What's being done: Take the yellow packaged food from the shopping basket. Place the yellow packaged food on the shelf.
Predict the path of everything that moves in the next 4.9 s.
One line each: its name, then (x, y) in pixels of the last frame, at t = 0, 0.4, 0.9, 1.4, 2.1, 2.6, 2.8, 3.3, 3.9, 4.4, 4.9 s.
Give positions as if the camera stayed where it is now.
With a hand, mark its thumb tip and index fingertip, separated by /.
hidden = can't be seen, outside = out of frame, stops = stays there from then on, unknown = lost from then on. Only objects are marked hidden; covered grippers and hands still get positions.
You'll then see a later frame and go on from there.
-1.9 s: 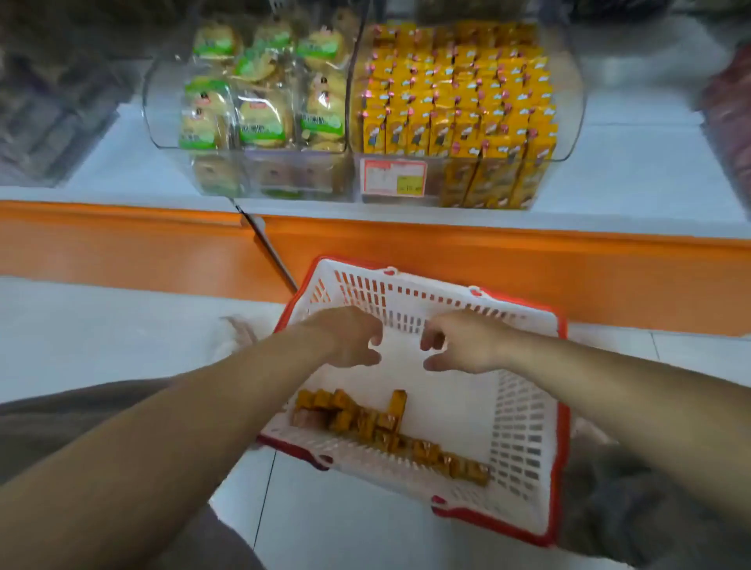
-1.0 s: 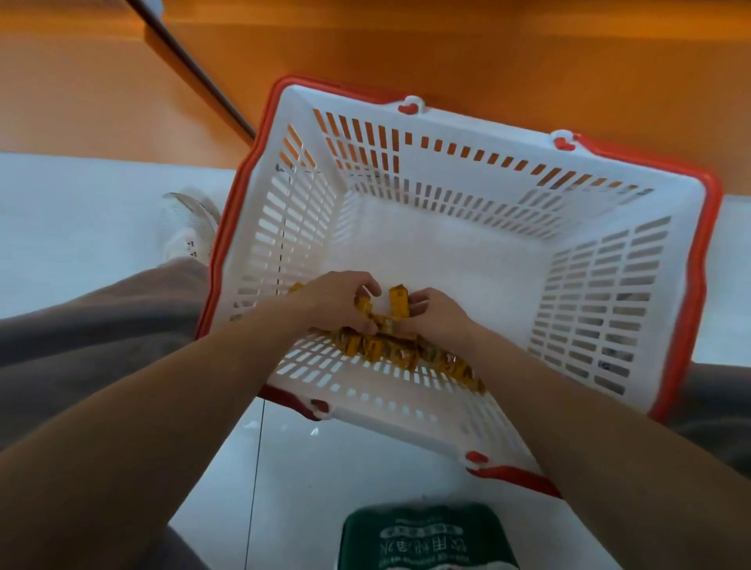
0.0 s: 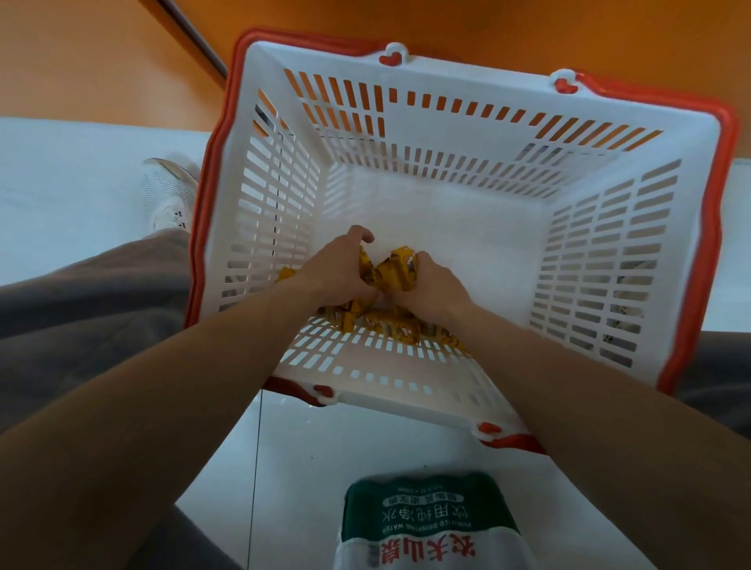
yellow snack packet: (402, 266) (409, 265) (422, 247) (420, 205) hidden hidden hidden hidden hidden hidden hidden
yellow snack packet: hidden (390, 268) (400, 245) (390, 199) hidden hidden hidden hidden hidden hidden hidden
yellow snack packet: hidden hidden (381, 266) (367, 209) hidden hidden hidden hidden hidden hidden hidden
yellow snack packet: (365, 264) (359, 245) (358, 231) (352, 184) hidden hidden hidden hidden hidden hidden hidden
left hand: (382, 294)/(372, 237) (386, 263)/(353, 227) (387, 247)/(353, 217) (387, 165)/(351, 172) unknown
right hand: (382, 290)/(408, 270) (377, 290)/(387, 275) (392, 272)/(399, 250) (380, 215)/(380, 202) unknown

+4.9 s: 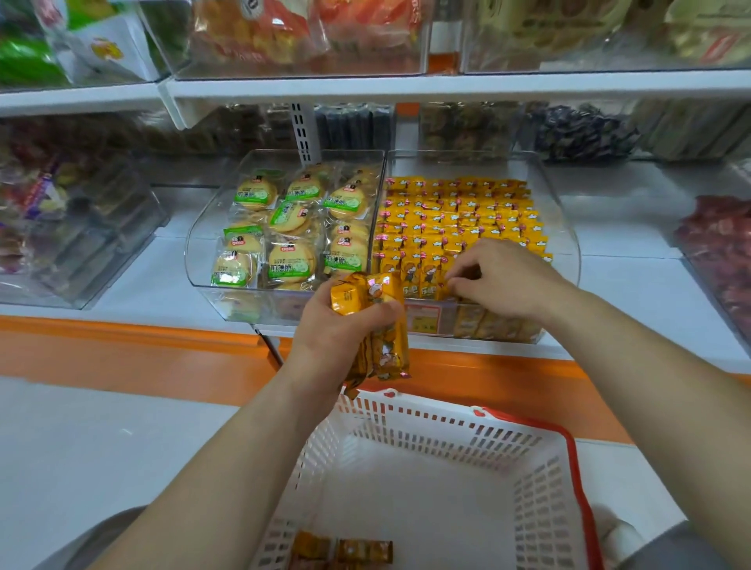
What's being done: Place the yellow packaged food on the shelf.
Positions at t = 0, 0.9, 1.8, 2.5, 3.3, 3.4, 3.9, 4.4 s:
yellow snack packet: (388, 328) (429, 291) (432, 263) (429, 283) hidden hidden hidden (422, 292)
yellow snack packet: (361, 329) (367, 325) (368, 324) (368, 326) (413, 291) (413, 290) (412, 329) (424, 230)
yellow snack packet: (349, 322) (342, 326) (342, 336) (343, 337) (362, 343) (362, 343) (340, 335) (363, 340)
left hand: (400, 304)/(379, 282) (384, 287)/(374, 287) (371, 302)/(372, 299) (373, 302)/(376, 300) (398, 305)/(396, 290) (398, 309)/(395, 290) (378, 292)/(367, 280) (379, 326)/(380, 308)
right hand: (447, 277)/(441, 278) (453, 269)/(429, 247) (419, 264)/(430, 232) (419, 285)/(414, 263) (433, 259)/(412, 236) (436, 255)/(412, 238) (389, 305)/(394, 301) (422, 231)/(447, 207)

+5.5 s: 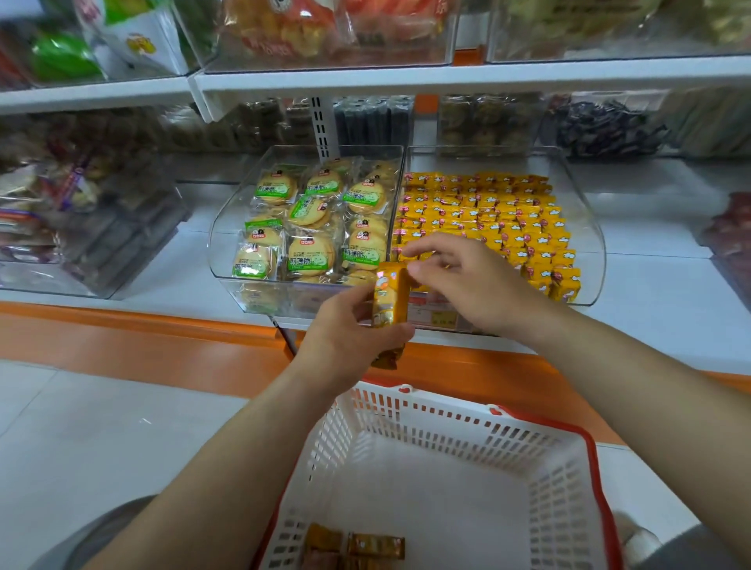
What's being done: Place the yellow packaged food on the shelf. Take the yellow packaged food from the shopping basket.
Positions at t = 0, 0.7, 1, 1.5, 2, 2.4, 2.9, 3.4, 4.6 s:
yellow snack packet: (390, 313) (397, 292) (447, 210) (424, 246) (425, 261) (410, 283) hidden hidden hidden
yellow snack packet: (377, 545) (377, 545) (377, 545) (377, 545) (377, 545) (377, 545) (377, 545) (377, 545) (404, 561)
left hand: (414, 325)/(405, 299) (402, 285)/(383, 262) (402, 286)/(372, 251) (405, 297)/(382, 275) (404, 293)/(384, 273) (409, 291)/(387, 276) (409, 434)/(407, 413) (395, 547)/(384, 502) outside/(396, 551)
right hand: (408, 262)/(398, 251) (403, 261)/(396, 236) (448, 203)/(462, 185) (405, 248)/(400, 229) (404, 265)/(406, 248) (398, 288)/(400, 275) (454, 421)/(448, 401) (434, 569)/(443, 548) (448, 543)/(446, 540)

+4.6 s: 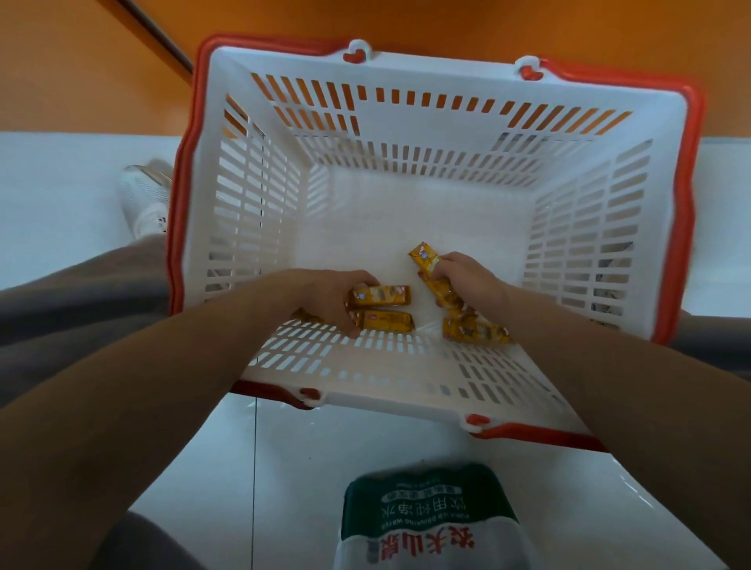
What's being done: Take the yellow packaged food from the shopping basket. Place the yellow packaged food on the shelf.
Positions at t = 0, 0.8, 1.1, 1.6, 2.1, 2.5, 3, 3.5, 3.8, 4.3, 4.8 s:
yellow snack packet: (429, 264) (421, 259) (424, 205) hidden hidden hidden hidden hidden hidden hidden hidden
yellow snack packet: (453, 301) (424, 297) (420, 250) outside hidden hidden hidden hidden hidden hidden hidden
yellow snack packet: hidden (373, 297) (378, 245) outside hidden hidden hidden hidden hidden hidden hidden
yellow snack packet: (381, 295) (377, 267) (372, 197) hidden hidden hidden hidden hidden hidden hidden hidden
left hand: (354, 335)/(373, 286) (377, 292)/(373, 269) (384, 228)/(365, 200) unknown
right hand: (433, 273)/(430, 270) (418, 269)/(418, 278) (417, 213)/(403, 222) unknown

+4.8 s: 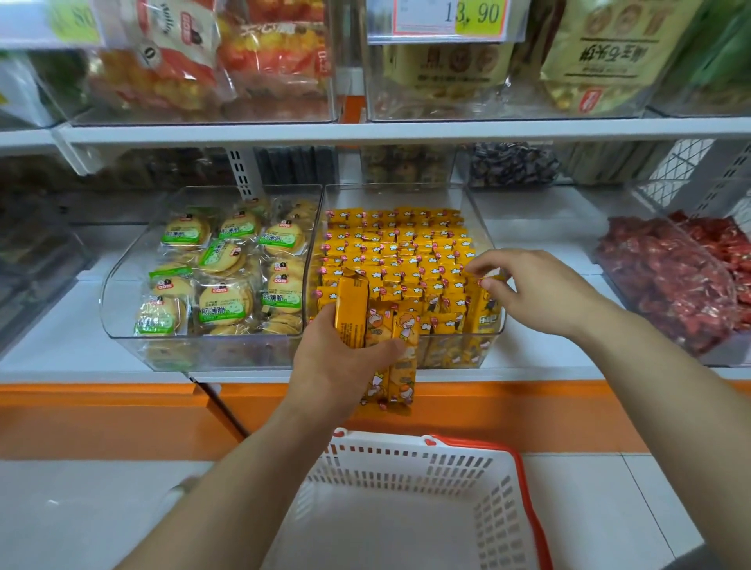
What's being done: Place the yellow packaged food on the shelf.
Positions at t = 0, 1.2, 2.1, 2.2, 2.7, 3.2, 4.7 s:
yellow snack packet: (404, 358) (396, 348) (411, 364) (414, 366) (413, 370) (414, 371) (438, 345)
yellow snack packet: (378, 353) (371, 339) (385, 351) (388, 353) (388, 354) (390, 358) (396, 353)
yellow snack packet: (351, 311) (340, 296) (361, 309) (363, 311) (362, 312) (366, 316) (359, 313)
left hand: (403, 338)/(382, 311) (394, 325)/(371, 303) (410, 341)/(386, 316) (413, 342)/(388, 319) (413, 344)/(390, 322) (416, 348)/(391, 322) (416, 334)/(403, 313)
right hand: (481, 280)/(465, 267) (470, 293)/(458, 296) (481, 285)/(482, 292) (482, 287)/(483, 291) (499, 326)/(492, 292) (490, 312)/(472, 286) (443, 316)/(435, 293)

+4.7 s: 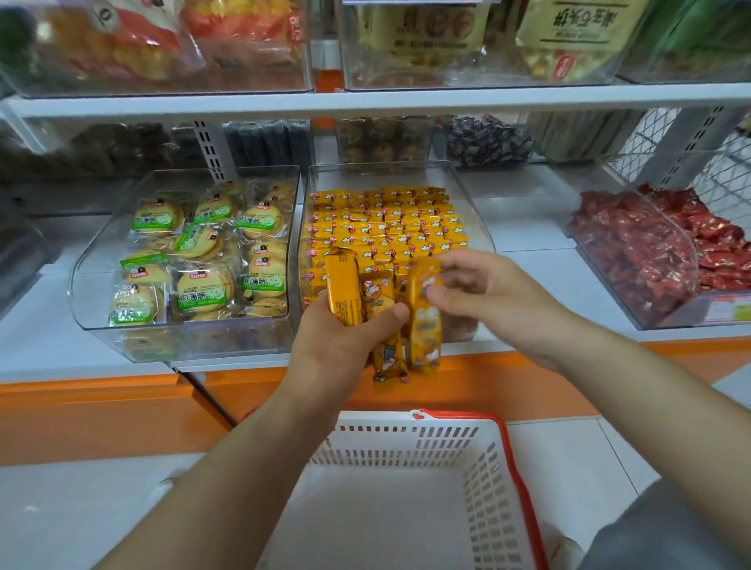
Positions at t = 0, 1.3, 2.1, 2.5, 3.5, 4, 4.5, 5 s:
yellow snack packet: (424, 317) (433, 270) (433, 276) hidden hidden hidden hidden hidden
yellow snack packet: (383, 328) (382, 339) (374, 339) (378, 344) (432, 337) (466, 316) (497, 234) (476, 252)
yellow snack packet: (344, 290) (357, 293) (347, 287) (353, 292) (381, 303) (372, 306) (378, 306) (415, 263)
left hand: (402, 307)/(387, 288) (406, 315)/(390, 302) (398, 306)/(380, 291) (403, 311)/(384, 296) (428, 323)/(436, 304) (384, 295)/(385, 307) (392, 289)/(378, 262) (434, 298)/(430, 267)
right hand: (427, 288)/(418, 267) (427, 254)/(429, 263) (434, 261)/(434, 268) (412, 287)/(428, 279) (428, 309)/(418, 290) (452, 300)/(443, 278) (485, 227)/(492, 197) (487, 224)/(482, 206)

